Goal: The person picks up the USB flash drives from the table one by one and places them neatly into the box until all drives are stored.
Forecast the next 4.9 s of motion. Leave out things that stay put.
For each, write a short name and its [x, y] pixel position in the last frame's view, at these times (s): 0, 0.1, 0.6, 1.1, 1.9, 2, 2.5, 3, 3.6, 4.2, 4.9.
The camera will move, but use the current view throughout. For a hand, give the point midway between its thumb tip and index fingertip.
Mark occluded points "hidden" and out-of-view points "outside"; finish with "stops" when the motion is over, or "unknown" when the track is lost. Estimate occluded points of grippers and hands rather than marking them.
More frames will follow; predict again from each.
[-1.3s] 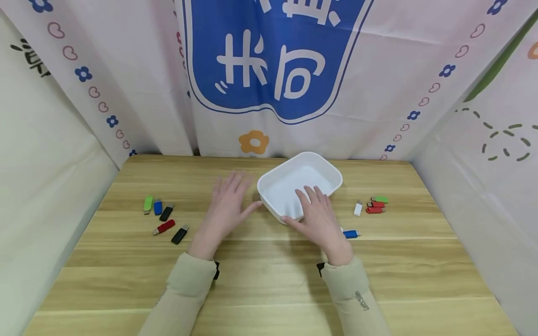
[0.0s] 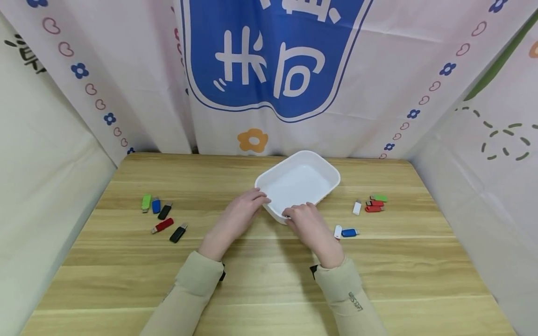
white plastic box: [298, 185] [297, 185] [292, 185] [286, 186] [277, 188] stops
left hand: [259, 205] [258, 206] [256, 208] [256, 212] [258, 220] [257, 221] [260, 223] [263, 225] [263, 220] [246, 207] [200, 213]

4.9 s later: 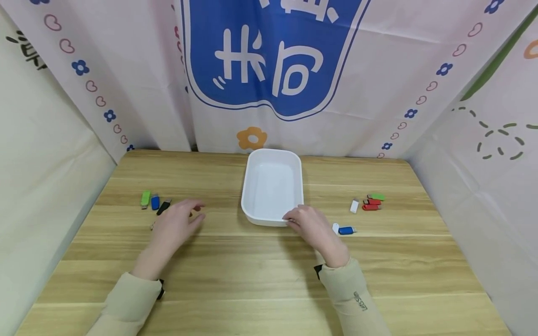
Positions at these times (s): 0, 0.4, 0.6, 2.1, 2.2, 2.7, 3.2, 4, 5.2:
black USB flash drive: [176, 229] [176, 229] [177, 228] [190, 214] [196, 209] [221, 190] [241, 181] [254, 172] [261, 168]
left hand: [199, 210] [180, 218] [175, 225] [185, 214] [189, 210] [215, 191] [235, 182] [248, 173] [255, 170]

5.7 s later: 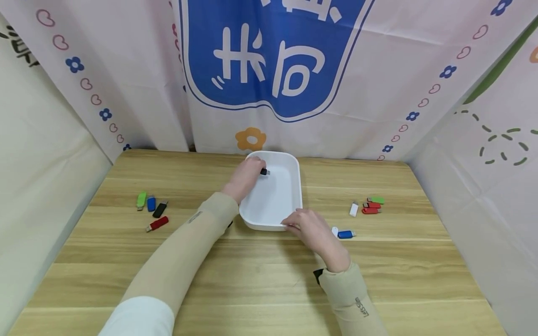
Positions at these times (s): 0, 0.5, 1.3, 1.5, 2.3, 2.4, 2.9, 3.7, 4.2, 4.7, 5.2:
left hand: [254, 170] [254, 171] [254, 171] [254, 171] [254, 171] [254, 171] [255, 164] [236, 163] [205, 162] [171, 175] [159, 206]

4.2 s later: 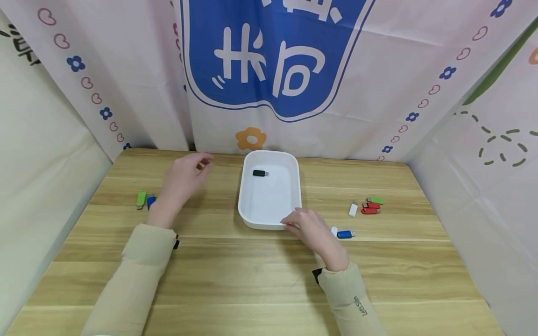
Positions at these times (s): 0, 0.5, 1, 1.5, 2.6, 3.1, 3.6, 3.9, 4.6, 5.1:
red USB flash drive: [158, 222] [158, 222] [158, 222] [162, 220] [164, 222] [168, 221] [175, 216] [186, 205] [213, 192] [231, 185]
left hand: [205, 161] [171, 174] [159, 205] [157, 219] [163, 218] [165, 222] [173, 217] [183, 206] [208, 193] [226, 185]

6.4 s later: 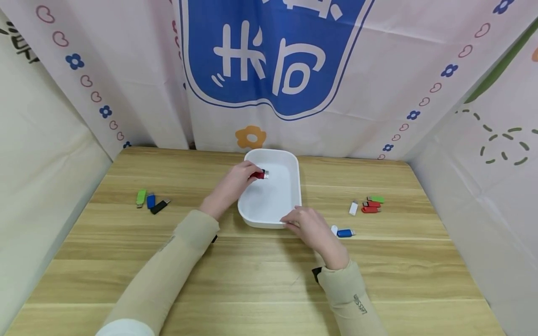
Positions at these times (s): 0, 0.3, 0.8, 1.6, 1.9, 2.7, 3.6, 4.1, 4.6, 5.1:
left hand: [252, 176] [254, 177] [254, 176] [250, 178] [250, 177] [250, 176] [254, 170] [251, 169] [229, 171] [203, 183]

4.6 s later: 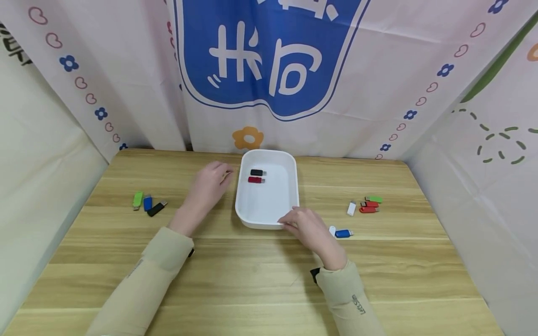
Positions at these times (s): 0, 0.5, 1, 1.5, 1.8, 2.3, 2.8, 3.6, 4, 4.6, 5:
black USB flash drive: [156, 209] [156, 209] [156, 208] [156, 207] [158, 207] [159, 207] [160, 206] [166, 196] [172, 189] [192, 182] [204, 180]
left hand: [226, 173] [200, 185] [175, 191] [156, 203] [154, 207] [153, 207] [154, 208] [163, 197] [167, 190] [186, 182] [199, 180]

